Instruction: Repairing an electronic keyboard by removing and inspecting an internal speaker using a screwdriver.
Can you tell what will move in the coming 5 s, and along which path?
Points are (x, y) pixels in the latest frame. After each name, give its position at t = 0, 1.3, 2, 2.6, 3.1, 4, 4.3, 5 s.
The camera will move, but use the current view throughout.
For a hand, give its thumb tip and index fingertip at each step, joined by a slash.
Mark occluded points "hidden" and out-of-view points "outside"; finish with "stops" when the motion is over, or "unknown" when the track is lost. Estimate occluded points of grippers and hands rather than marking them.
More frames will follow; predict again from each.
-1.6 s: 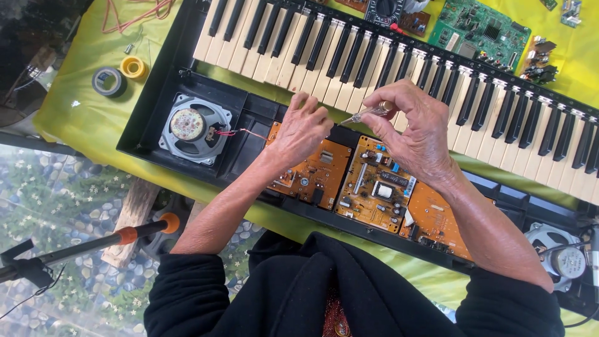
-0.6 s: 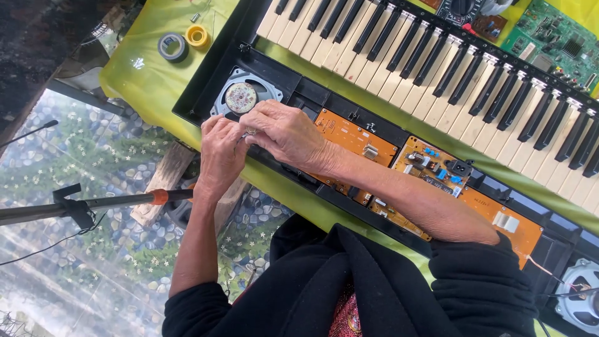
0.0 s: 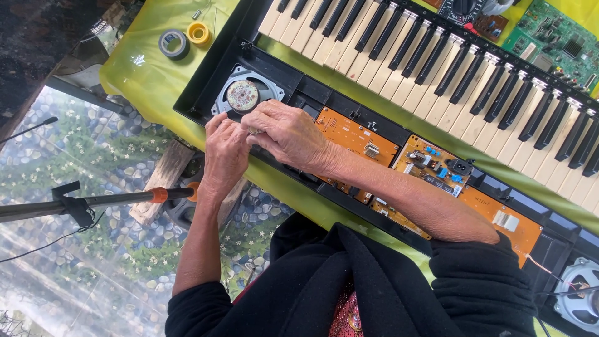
clear-handled tester screwdriver: (251, 132) hidden (232, 120) hidden hidden hidden hidden (419, 93)
left hand: (255, 136)/(250, 136) (249, 129)/(251, 131) (255, 126)/(252, 133) (259, 131)/(253, 134) (255, 130)/(248, 127) (258, 137)/(249, 127) (260, 132)/(247, 116) (257, 128)/(248, 130)
right hand: (241, 134)/(245, 130) (223, 121)/(222, 118) (215, 127)/(227, 116) (218, 129)/(218, 119) (226, 123)/(219, 112) (231, 118)/(231, 114) (232, 118)/(228, 115) (434, 83)/(435, 72)

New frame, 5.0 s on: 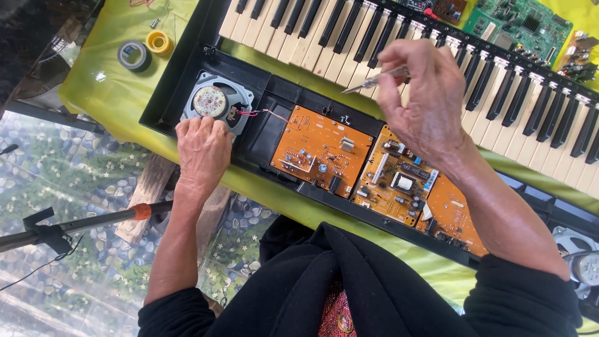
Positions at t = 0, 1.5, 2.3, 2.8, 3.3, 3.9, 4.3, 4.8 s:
clear-handled tester screwdriver: (378, 80) (497, 87) (501, 90) (511, 105) (510, 109) (513, 116) (505, 110) (423, 83)
left hand: (229, 131)/(220, 135) (236, 106)/(228, 93) (200, 98)/(190, 73) (211, 129)/(185, 82) (204, 125)/(195, 115) (197, 121)/(190, 115) (196, 120)/(191, 113) (205, 118)/(195, 111)
right hand: (392, 69)/(391, 57) (522, 76)/(537, 73) (546, 95)/(535, 81) (582, 108)/(535, 95) (545, 119)/(534, 106) (543, 126)/(536, 115) (531, 126)/(536, 113) (449, 68)/(455, 61)

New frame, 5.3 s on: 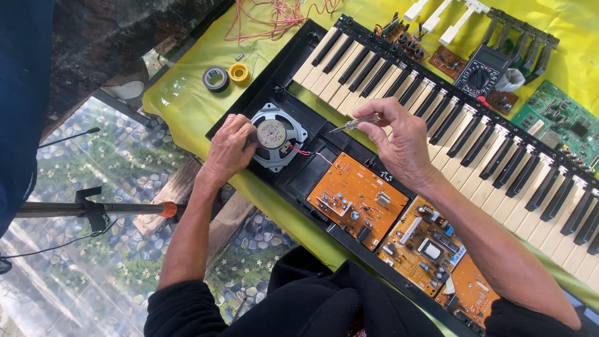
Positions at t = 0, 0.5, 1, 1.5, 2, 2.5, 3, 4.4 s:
clear-handled tester screwdriver: (357, 123) (329, 123) (411, 121) (449, 136) (456, 141) (456, 141) (451, 151) (413, 154)
grey metal-framed speaker: (274, 137) (275, 136) (328, 118) (398, 135) (399, 125) (384, 122) stops
thin red speaker wire: (309, 154) (309, 154) (309, 154) (309, 154) (309, 154) (309, 154) (309, 154) (386, 152)
left hand: (255, 145)/(253, 138) (253, 140)/(251, 136) (315, 111)/(308, 116) (388, 119)/(388, 129) (394, 96)/(403, 104) (373, 100)/(383, 99) (367, 110)/(377, 105) (385, 148)/(379, 149)
right hand: (360, 122)/(362, 113) (333, 115)/(336, 110) (417, 114)/(425, 108) (458, 131)/(466, 126) (472, 133)/(479, 131) (466, 136)/(470, 132) (456, 148)/(467, 141) (409, 153)/(404, 146)

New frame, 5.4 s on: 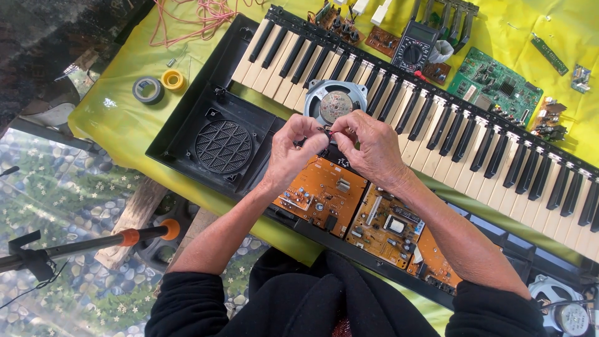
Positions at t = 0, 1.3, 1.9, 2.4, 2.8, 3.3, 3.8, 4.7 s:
clear-handled tester screwdriver: (350, 135) (348, 132) (351, 129) (352, 130) (354, 125) (351, 129) (350, 133) (364, 144)
thin red speaker wire: (328, 137) (317, 152) (317, 156) (317, 149) (321, 148) (327, 149) (333, 138) (331, 150)
left hand: (329, 138)/(322, 135) (187, 178)/(186, 177) (237, 243)/(243, 243) (218, 298)/(219, 292) (230, 284)/(227, 283) (292, 156)/(292, 149) (331, 131)/(322, 132) (322, 136)/(319, 146)

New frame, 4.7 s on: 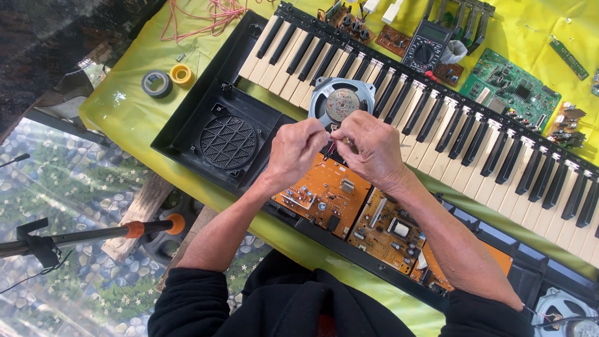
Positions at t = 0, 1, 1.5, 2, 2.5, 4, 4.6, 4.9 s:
clear-handled tester screwdriver: (367, 142) (354, 144) (374, 141) (360, 139) (358, 142) (363, 136) (375, 147) (372, 149)
left hand: (324, 132)/(321, 143) (327, 137)/(326, 139) (328, 134)/(324, 140) (332, 128)/(331, 131) (332, 124)/(330, 131) (339, 144)/(339, 148) (325, 137)/(323, 145) (315, 133)/(318, 139)
right hand: (337, 137)/(340, 141) (334, 137)/(337, 141) (340, 137)/(342, 145) (340, 130)/(340, 133) (343, 133)/(346, 132) (337, 153)/(341, 151) (332, 141)/(342, 146) (332, 138)/(337, 145)

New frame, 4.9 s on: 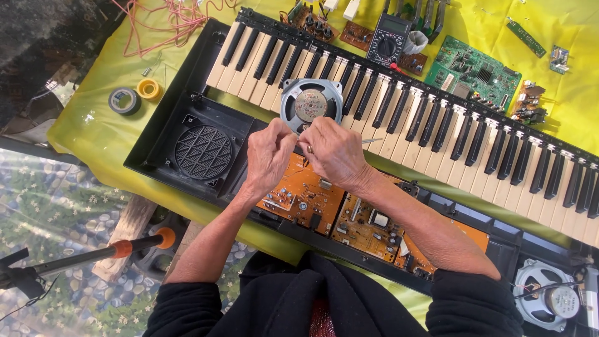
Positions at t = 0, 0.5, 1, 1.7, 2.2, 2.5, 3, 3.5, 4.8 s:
clear-handled tester screwdriver: (344, 144) (321, 140) (342, 142) (326, 138) (326, 148) (327, 143) (322, 144) (325, 141) (338, 136)
thin red speaker wire: (304, 154) (308, 154) (298, 145) (298, 142) (302, 144) (302, 146) (300, 150) (303, 150) (305, 142)
left hand: (288, 135)/(291, 139) (297, 139)/(302, 138) (290, 136)/(291, 142) (307, 145)/(303, 140) (305, 144)/(308, 146) (306, 147)/(311, 150) (302, 146)/(307, 151) (309, 153)/(312, 159) (302, 140)/(304, 141)
right hand: (305, 137)/(310, 144) (302, 138)/(306, 141) (302, 139)/(308, 144) (296, 138)/(298, 137) (300, 135)/(301, 134) (300, 136)/(300, 140) (302, 133)/(296, 134) (300, 137)/(300, 141) (309, 141)/(311, 149)

